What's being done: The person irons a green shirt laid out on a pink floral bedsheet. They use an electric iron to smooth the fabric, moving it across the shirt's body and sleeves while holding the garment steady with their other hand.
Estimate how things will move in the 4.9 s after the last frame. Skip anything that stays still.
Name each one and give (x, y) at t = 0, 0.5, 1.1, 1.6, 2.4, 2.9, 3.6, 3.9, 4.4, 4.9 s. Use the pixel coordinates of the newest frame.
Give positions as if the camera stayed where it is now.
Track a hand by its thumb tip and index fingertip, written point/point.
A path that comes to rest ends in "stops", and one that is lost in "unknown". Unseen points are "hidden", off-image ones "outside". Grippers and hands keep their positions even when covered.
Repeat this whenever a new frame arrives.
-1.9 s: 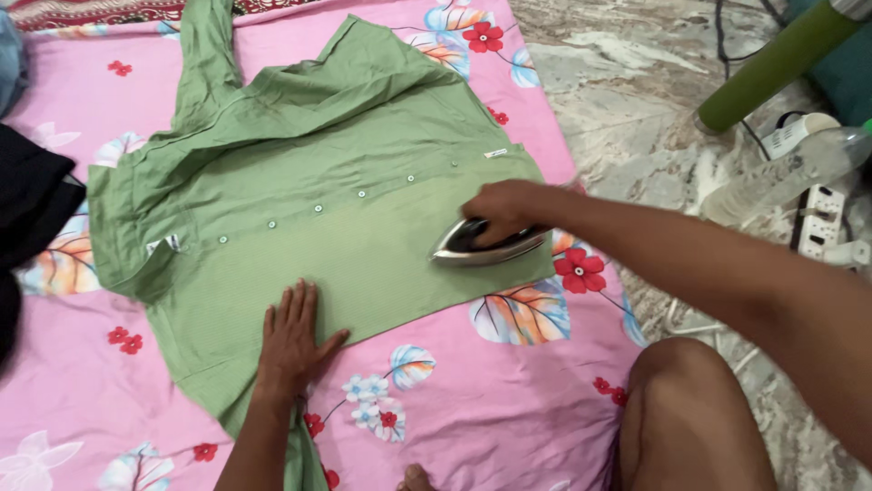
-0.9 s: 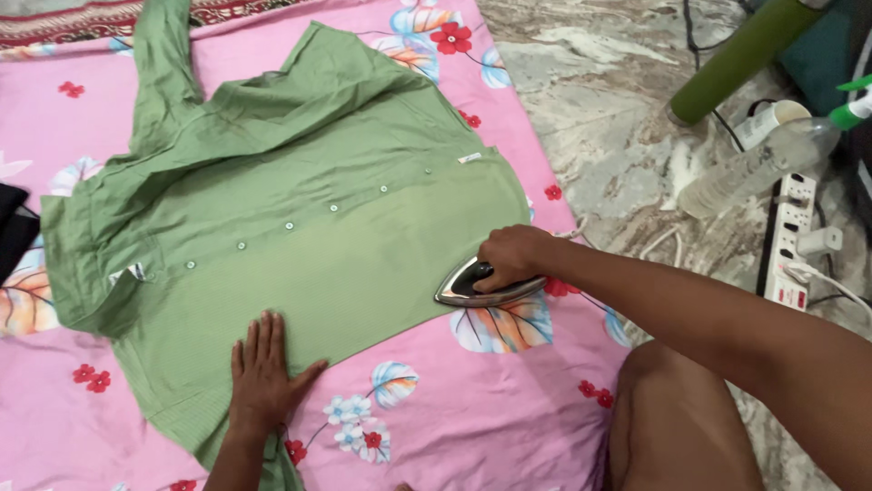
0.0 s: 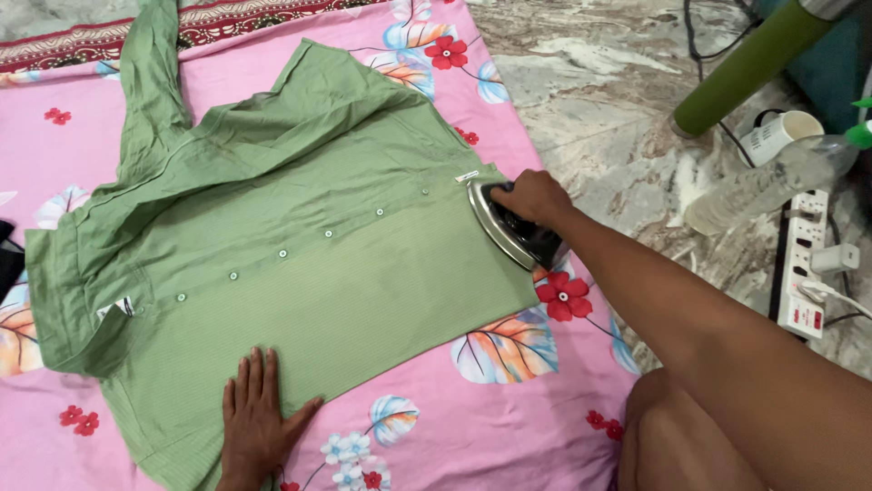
black and silver electric iron: (518, 225) (512, 207) (526, 239) (518, 281) (497, 313) (528, 264) (503, 189) (520, 226) (524, 252) (519, 250)
green button-up shirt: (279, 245) (279, 245) (279, 245) (279, 245) (279, 245) (279, 245) (279, 245) (279, 245) (279, 245) (275, 226)
left hand: (318, 398)/(265, 350) (315, 399)/(262, 351) (312, 403)/(260, 354) (315, 406)/(259, 358) (312, 406)/(257, 355) (314, 406)/(259, 358) (307, 406)/(255, 356) (284, 384)/(261, 342) (435, 185)/(428, 174) (459, 182)/(458, 170)
right hand: (492, 195)/(524, 201) (492, 165)/(512, 186) (506, 193)/(531, 218) (495, 287)/(519, 267) (501, 329)/(514, 306) (499, 245)/(527, 243) (487, 139)/(505, 168) (503, 175)/(521, 202) (518, 219)/(523, 238) (519, 215)/(520, 233)

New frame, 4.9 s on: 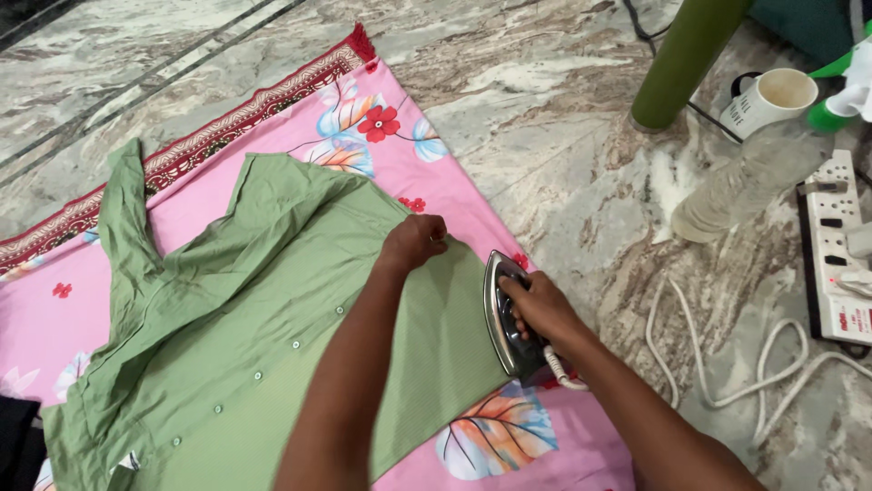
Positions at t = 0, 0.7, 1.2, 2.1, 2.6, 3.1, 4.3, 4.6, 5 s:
black and silver electric iron: (515, 319) (545, 311) (541, 338) (549, 333) (505, 320) (489, 296) (464, 247) (457, 242) (438, 225)
green button-up shirt: (286, 336) (269, 346) (268, 351) (276, 343) (275, 346) (283, 346) (275, 369) (273, 373) (274, 376)
left hand: (444, 248)/(440, 235) (428, 378)/(422, 362) (452, 312)/(462, 301) (461, 293)/(468, 279) (447, 275)/(458, 263) (416, 230)/(422, 214) (397, 200)/(399, 190) (387, 194)/(390, 185) (381, 188)/(383, 180)
right hand: (503, 281)/(514, 296) (543, 279)/(549, 292) (525, 318)/(533, 326) (523, 338)/(523, 329) (482, 316)/(493, 310) (465, 282)/(487, 277) (442, 225)/(465, 225) (434, 222)/(459, 222) (416, 205)/(440, 202)

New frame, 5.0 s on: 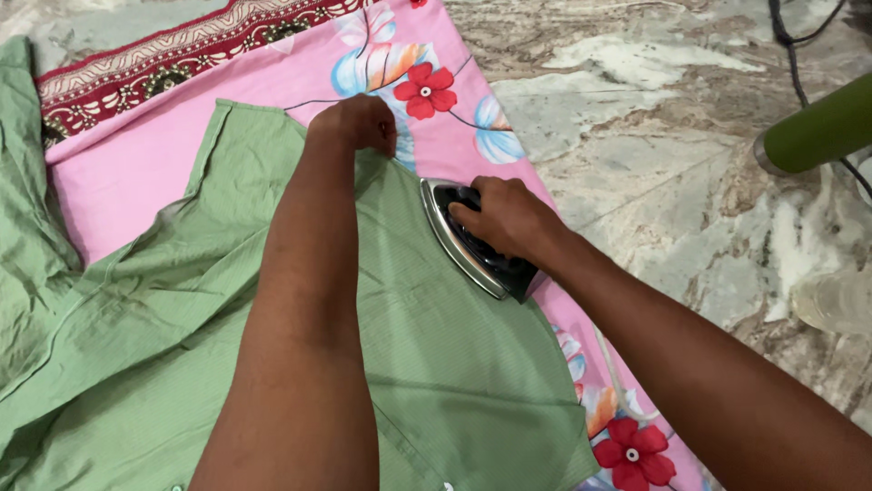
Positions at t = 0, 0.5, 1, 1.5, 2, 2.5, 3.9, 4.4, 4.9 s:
black and silver electric iron: (477, 239) (464, 219) (450, 206) (497, 259) (555, 324) (540, 328) (557, 317) (453, 397) (466, 408)
green button-up shirt: (218, 396) (200, 391) (216, 390) (265, 349) (275, 380) (241, 397) (273, 435) stops
left hand: (384, 160)/(386, 147) (377, 160)/(370, 146) (384, 149)/(373, 136) (377, 129)/(376, 118) (388, 472)/(413, 437) outside (558, 411)/(552, 403) (591, 429)/(584, 430) (611, 430)/(593, 432)
right hand: (452, 209)/(479, 204) (440, 191)/(467, 190) (419, 172)/(453, 179) (476, 230)/(503, 235) (529, 292)/(557, 294) (510, 303)/(536, 295) (528, 305)/(546, 292) (439, 414)/(431, 373) (461, 423)/(452, 390)

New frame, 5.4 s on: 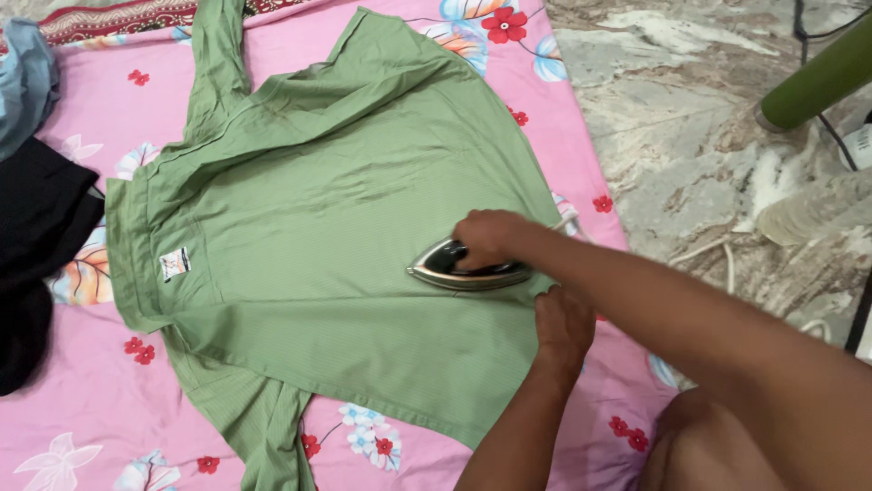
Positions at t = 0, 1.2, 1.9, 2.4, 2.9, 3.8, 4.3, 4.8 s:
black and silver electric iron: (471, 266) hidden hidden (498, 274) (517, 223) (506, 242) (482, 244) (492, 235)
green button-up shirt: (341, 229) (315, 232) (330, 227) (328, 218) (338, 215) (347, 215) (346, 225) (346, 225)
left hand: (578, 310)/(577, 305) (539, 260)/(546, 264) (543, 269)/(549, 271) (524, 192)/(537, 186) (534, 159)/(545, 149) (552, 213)/(562, 208) (538, 191)/(549, 174) (184, 381)/(139, 401)
right hand: (462, 270)/(465, 252) (431, 272)/(441, 255) (451, 276)/(459, 257) (464, 261)/(476, 247) (488, 192)/(502, 182) (469, 227)/(478, 216) (458, 242)/(468, 232) (476, 238)/(479, 217)

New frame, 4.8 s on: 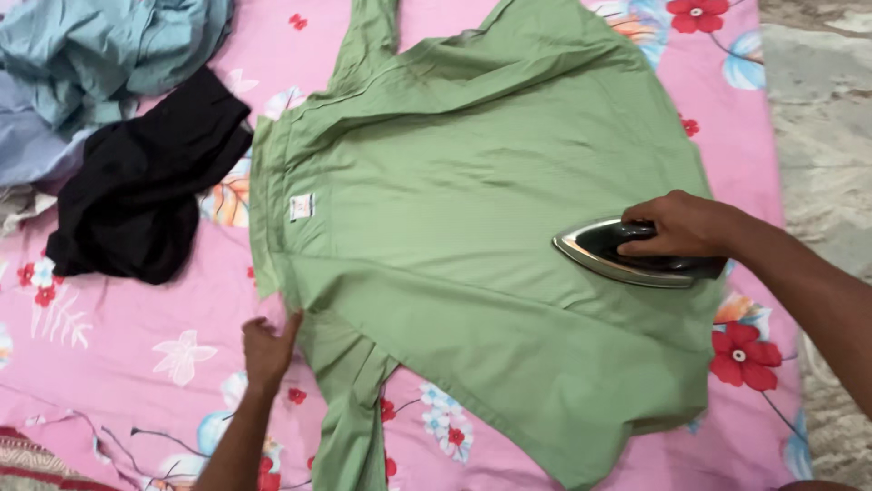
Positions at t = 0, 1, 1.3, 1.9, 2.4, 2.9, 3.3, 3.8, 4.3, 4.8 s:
black and silver electric iron: (638, 252) (611, 293) (559, 269) (531, 279) (573, 287) (429, 264) (413, 267) (583, 277) (635, 279) (603, 306)
green button-up shirt: (470, 218) (471, 213) (468, 212) (454, 210) (460, 219) (467, 205) (468, 211) (467, 226) (467, 235) (470, 221)
left hand: (301, 314)/(263, 319) (327, 356)/(327, 370) (327, 359)/(326, 373) (326, 358)/(322, 371) (333, 357)/(329, 369) (328, 360)/(327, 372) (328, 366)/(324, 378) (333, 359)/(337, 364) (339, 357)/(319, 355) (334, 350)/(335, 358)
right hand: (619, 252)/(625, 228) (594, 297)/(602, 275) (539, 269)/(554, 248) (514, 280)/(514, 258) (555, 283)/(556, 261) (398, 258)/(406, 239) (375, 268)/(384, 249) (562, 267)/(563, 240) (614, 269)/(613, 242) (583, 309)/(577, 280)

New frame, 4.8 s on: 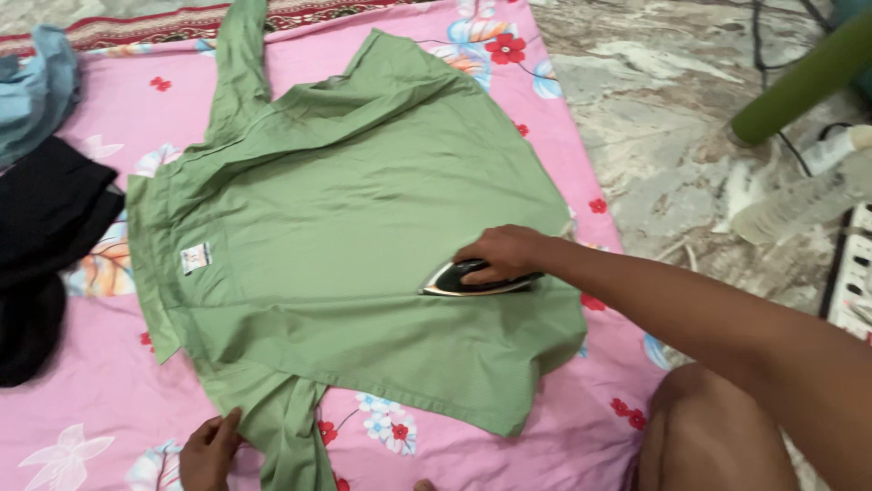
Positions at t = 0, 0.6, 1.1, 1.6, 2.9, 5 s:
black and silver electric iron: (480, 277) (538, 265) (547, 237) (514, 209) (372, 297) (671, 116)
left hand: (236, 412)/(237, 423) (245, 408)/(247, 415) (243, 420)/(241, 406) (222, 415)/(223, 423) (220, 420)/(228, 429) unknown
right hand: (466, 282)/(456, 263) (533, 271)/(521, 252) (536, 229)/(533, 213) (496, 185)/(509, 178) (344, 305)/(346, 285) (680, 97)/(681, 114)

